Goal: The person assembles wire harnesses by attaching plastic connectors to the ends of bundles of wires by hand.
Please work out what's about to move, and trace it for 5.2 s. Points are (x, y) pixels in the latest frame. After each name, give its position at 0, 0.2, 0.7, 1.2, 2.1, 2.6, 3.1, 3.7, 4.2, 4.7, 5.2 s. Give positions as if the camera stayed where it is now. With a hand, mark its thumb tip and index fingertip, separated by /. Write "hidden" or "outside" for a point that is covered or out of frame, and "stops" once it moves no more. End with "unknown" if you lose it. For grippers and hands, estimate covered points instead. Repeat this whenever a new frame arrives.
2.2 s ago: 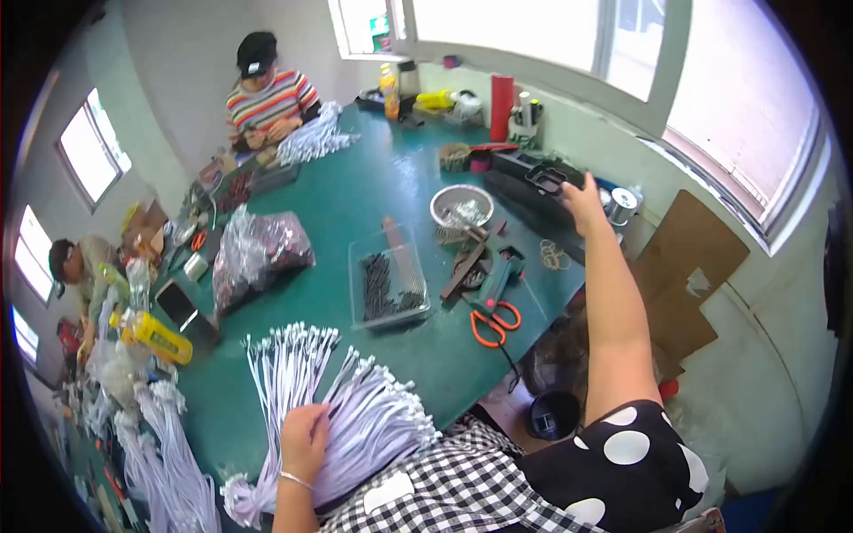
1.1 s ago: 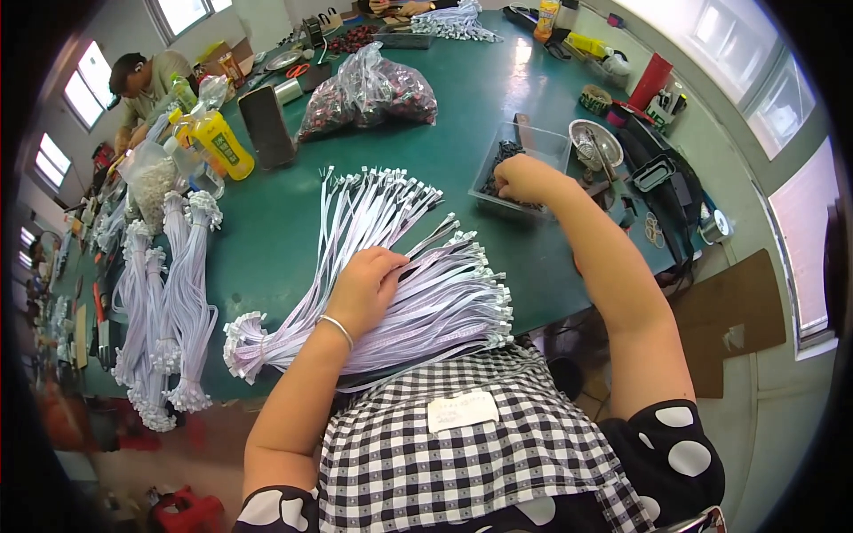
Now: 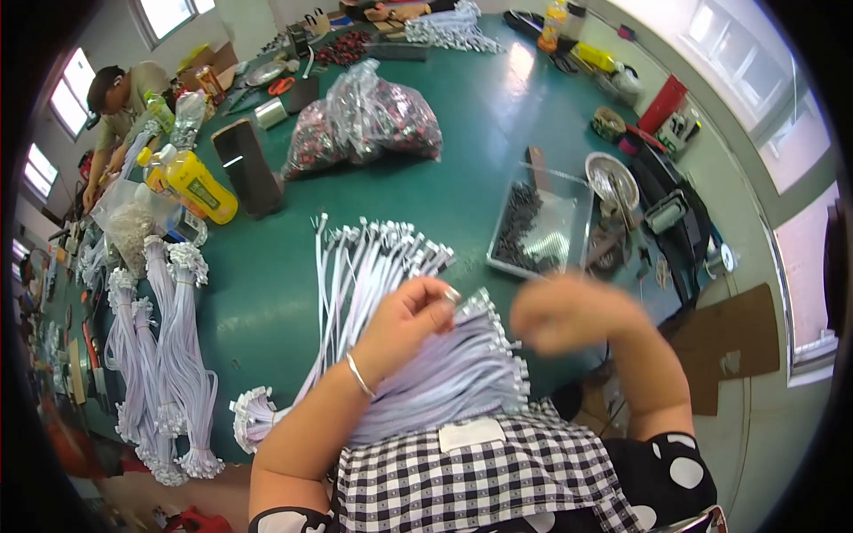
white ribbon wire with connector: (446, 298) (457, 315) (450, 309) (452, 312) (452, 313) (454, 313) (463, 317) (461, 305) (471, 293) (471, 290) (448, 271)
left hand: (449, 307)/(453, 299) (459, 321)/(464, 313) (452, 317)/(454, 308) (451, 319)/(454, 311) unknown
right hand: (531, 338)/(520, 328) (518, 426)/(507, 428) (486, 317)/(482, 310) (476, 305)/(472, 301) (475, 311)/(470, 305) (475, 308)/(471, 304) (473, 317)/(470, 308) (469, 311)/(463, 306) (477, 296)/(474, 285) (474, 293)/(469, 292) (474, 274)/(465, 267)

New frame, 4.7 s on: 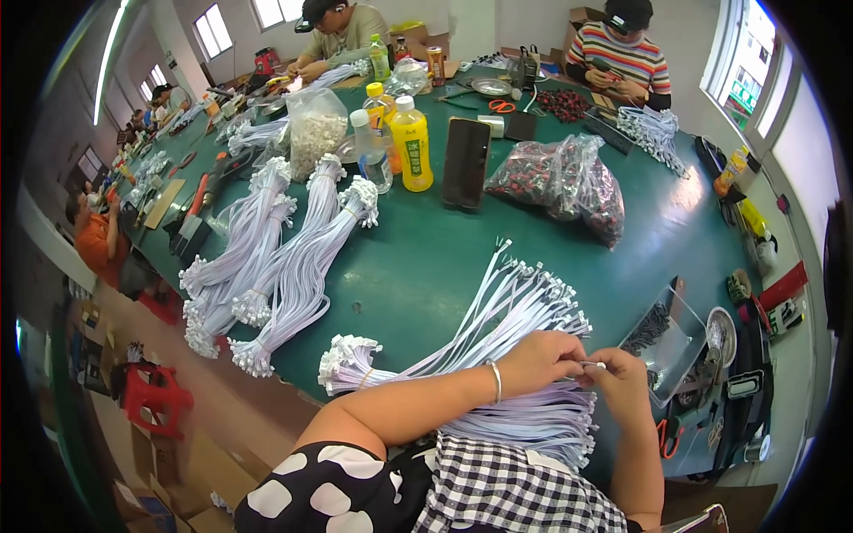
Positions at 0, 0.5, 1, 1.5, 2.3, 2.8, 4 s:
white ribbon wire with connector: (589, 364) (580, 340) hidden hidden hidden hidden hidden
white ribbon wire with connector: hidden hidden hidden hidden (565, 357) (566, 335) (571, 377)
left hand: (579, 371)/(580, 364) (574, 348)/(574, 340) (558, 338)/(552, 325) (567, 353)/(569, 348) (576, 366)/(570, 368) (573, 341)/(585, 344) (573, 385)/(572, 381)
right hand: (589, 368)/(585, 365) (597, 353)/(595, 345) (628, 366)/(633, 357) (658, 341)/(662, 339) (580, 368)/(581, 357) (623, 357)/(624, 337) (592, 384)/(594, 375)

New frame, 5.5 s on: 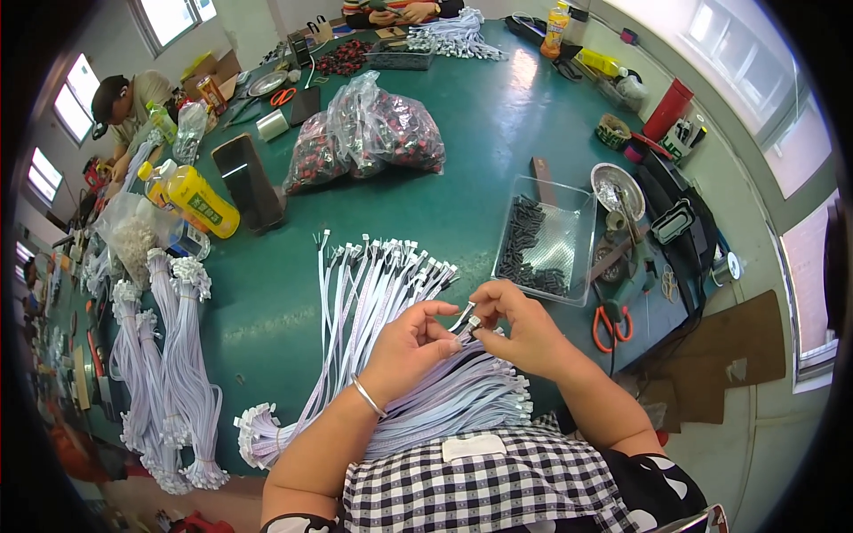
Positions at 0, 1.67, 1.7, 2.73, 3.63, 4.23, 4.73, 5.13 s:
white ribbon wire with connector: hidden (450, 306) (450, 306) (460, 321) (462, 323) (464, 321) (461, 320) hidden
left hand: (458, 348)/(455, 313) (450, 317)/(455, 311) (452, 318)/(456, 313) (460, 332)/(456, 326) unknown
right hand: (480, 333)/(474, 303) (531, 263)/(531, 259) (536, 262)/(535, 259) (480, 319)/(478, 312) (483, 322)/(480, 315) (482, 320)/(480, 316) (466, 331)/(466, 328) (487, 320)/(482, 294)

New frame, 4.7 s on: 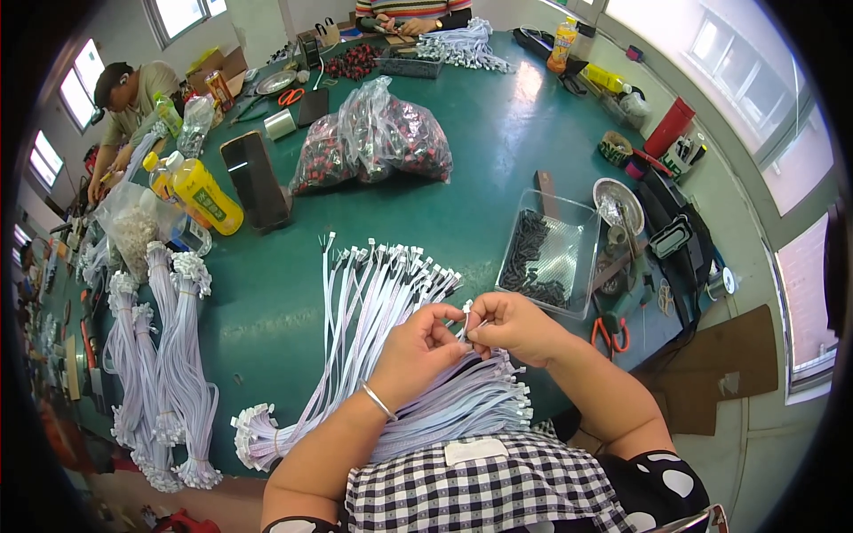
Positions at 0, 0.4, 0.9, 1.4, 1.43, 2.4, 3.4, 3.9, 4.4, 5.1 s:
fanned bundle of white wires: (386, 362) (386, 362) (379, 379) (365, 353) (365, 352) (358, 356) (381, 362) stops
left hand: (465, 348)/(460, 318) (439, 310)/(428, 293) (337, 422)/(328, 388) (303, 430)/(285, 384) (301, 428)/(282, 382) (304, 440)/(286, 393) (388, 354)/(405, 341) (391, 355)/(408, 342) (394, 348)/(408, 331) (391, 341)/(409, 326)
right hand: (470, 333)/(470, 330) (491, 323)/(486, 297) (452, 445)/(426, 402) (426, 399)/(402, 366) (423, 396)/(400, 363) (461, 378)/(442, 356) (465, 369)/(467, 324) (456, 351)/(463, 320) (451, 354)/(453, 316) (451, 345)/(458, 311)

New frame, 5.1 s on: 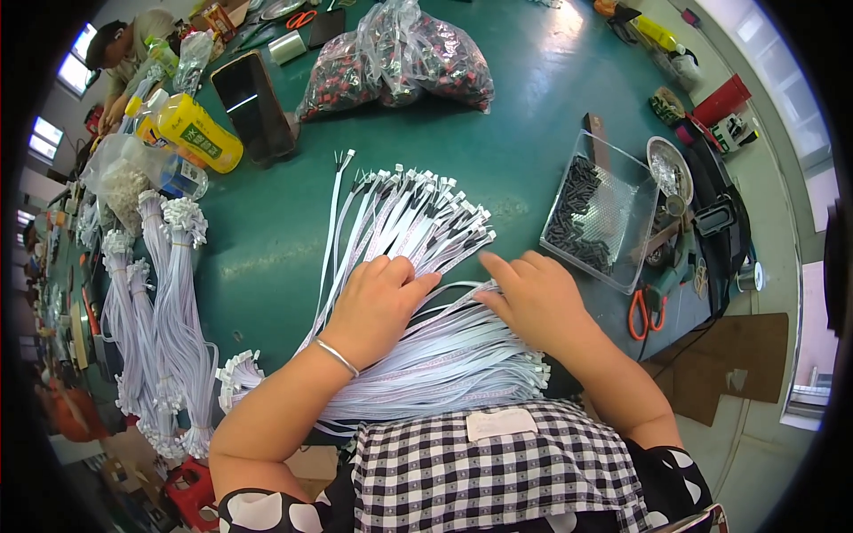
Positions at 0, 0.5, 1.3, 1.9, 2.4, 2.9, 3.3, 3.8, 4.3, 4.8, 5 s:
white ribbon wire with connector: hidden hidden hidden hidden hidden hidden (499, 289) (501, 281) (473, 268) (465, 267) (480, 278)
left hand: (412, 298)/(434, 282) (414, 299)/(437, 280) (412, 291)/(435, 271) (420, 291)/(439, 271) (416, 291)/(430, 265) (447, 296)/(459, 271) (491, 322)/(495, 289) (489, 296)/(492, 292) (470, 283)/(472, 282) (464, 284)/(461, 280) (471, 291)/(474, 286)
right hand: (479, 307)/(491, 268) (486, 276)/(490, 242) (492, 242)/(504, 234) (497, 251)/(510, 242) (503, 260)/(514, 255) (521, 280)/(533, 280) (513, 275)/(520, 257) (506, 273)/(514, 257) (508, 274)/(508, 266) (503, 293)/(504, 286) (574, 202)/(569, 184)

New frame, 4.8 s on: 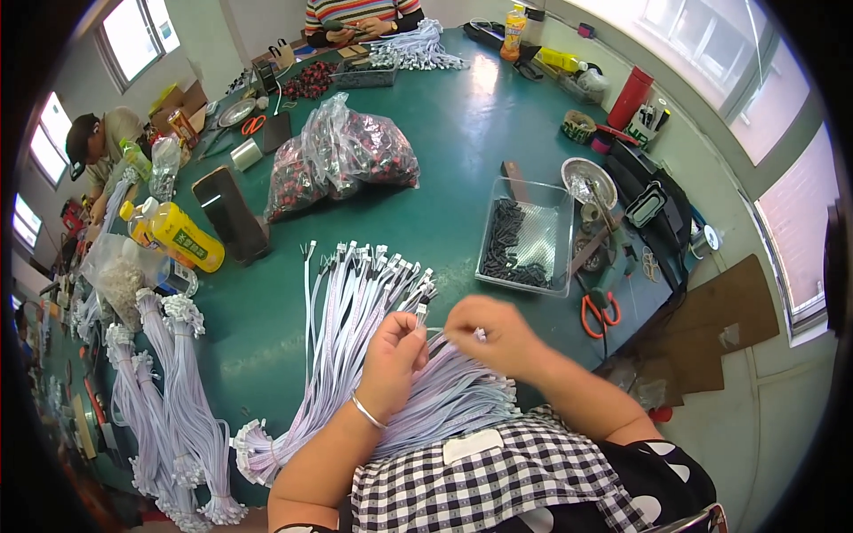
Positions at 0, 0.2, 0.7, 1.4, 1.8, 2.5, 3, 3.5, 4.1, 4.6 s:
white ribbon wire with connector: (420, 317) (434, 323) (427, 324) (422, 323) (419, 323) (422, 324) (429, 329) (432, 333) (442, 329) (407, 310)
right hand: (453, 330)/(453, 324) (502, 242)/(495, 228) (521, 246)/(514, 240) (515, 253)/(511, 252) (460, 317)/(456, 310) (451, 321)/(446, 316) (450, 323)/(445, 318) (455, 328)/(448, 321) (452, 333)/(439, 287) (478, 265)/(467, 236)

